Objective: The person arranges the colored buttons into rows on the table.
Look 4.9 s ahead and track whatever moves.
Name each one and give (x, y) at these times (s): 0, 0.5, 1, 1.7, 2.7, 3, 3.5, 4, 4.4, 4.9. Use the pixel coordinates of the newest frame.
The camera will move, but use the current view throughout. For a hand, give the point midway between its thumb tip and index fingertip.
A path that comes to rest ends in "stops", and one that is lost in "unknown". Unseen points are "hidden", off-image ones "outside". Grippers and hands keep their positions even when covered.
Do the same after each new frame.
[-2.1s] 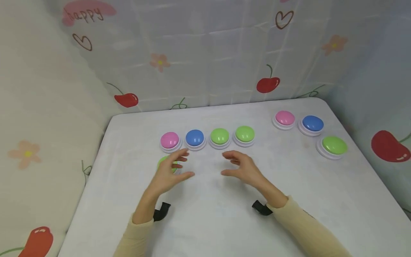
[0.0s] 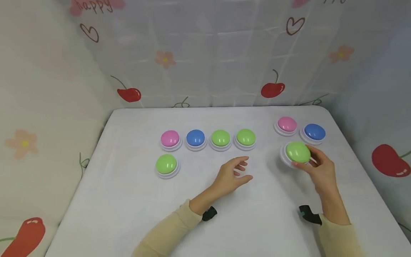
green dome button with white base: (297, 153) (250, 161) (235, 163) (208, 167) (195, 164) stops
left hand: (252, 167) (246, 160) (232, 163) (205, 168) (191, 167) (191, 168) (204, 172) (237, 175) (257, 169) (259, 171)
right hand: (302, 152) (254, 161) (239, 164) (212, 167) (199, 164) (199, 164) (217, 163) (315, 133) (329, 133) (323, 133)

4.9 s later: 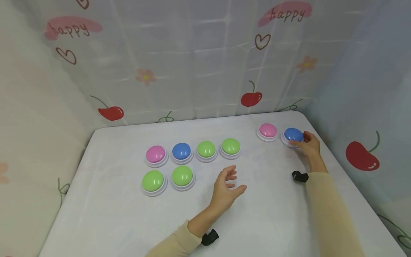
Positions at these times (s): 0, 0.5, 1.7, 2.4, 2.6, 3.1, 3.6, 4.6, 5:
blue dome button with white base: (293, 136) (293, 136) (282, 141) (233, 162) (227, 166) (214, 174) (210, 173) stops
left hand: (243, 176) (245, 178) (234, 164) (230, 164) (225, 168) (212, 177) (206, 175) stops
right hand: (300, 135) (299, 135) (288, 139) (238, 163) (232, 167) (218, 174) (214, 172) stops

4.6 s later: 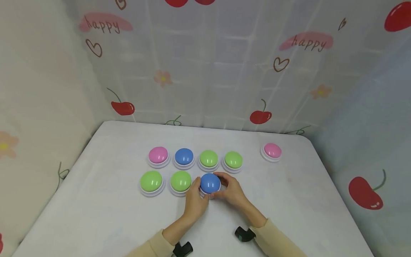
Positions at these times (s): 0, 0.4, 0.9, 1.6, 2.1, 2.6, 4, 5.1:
pink dome button with white base: (272, 151) (272, 151) (272, 151) (272, 151) (272, 151) (272, 150) (274, 151) (250, 177)
left hand: (205, 186) (205, 185) (205, 186) (205, 189) (204, 191) (226, 205) (247, 189) (248, 177)
right hand: (213, 184) (213, 184) (213, 183) (223, 184) (284, 152) (280, 150) (279, 151) (255, 178)

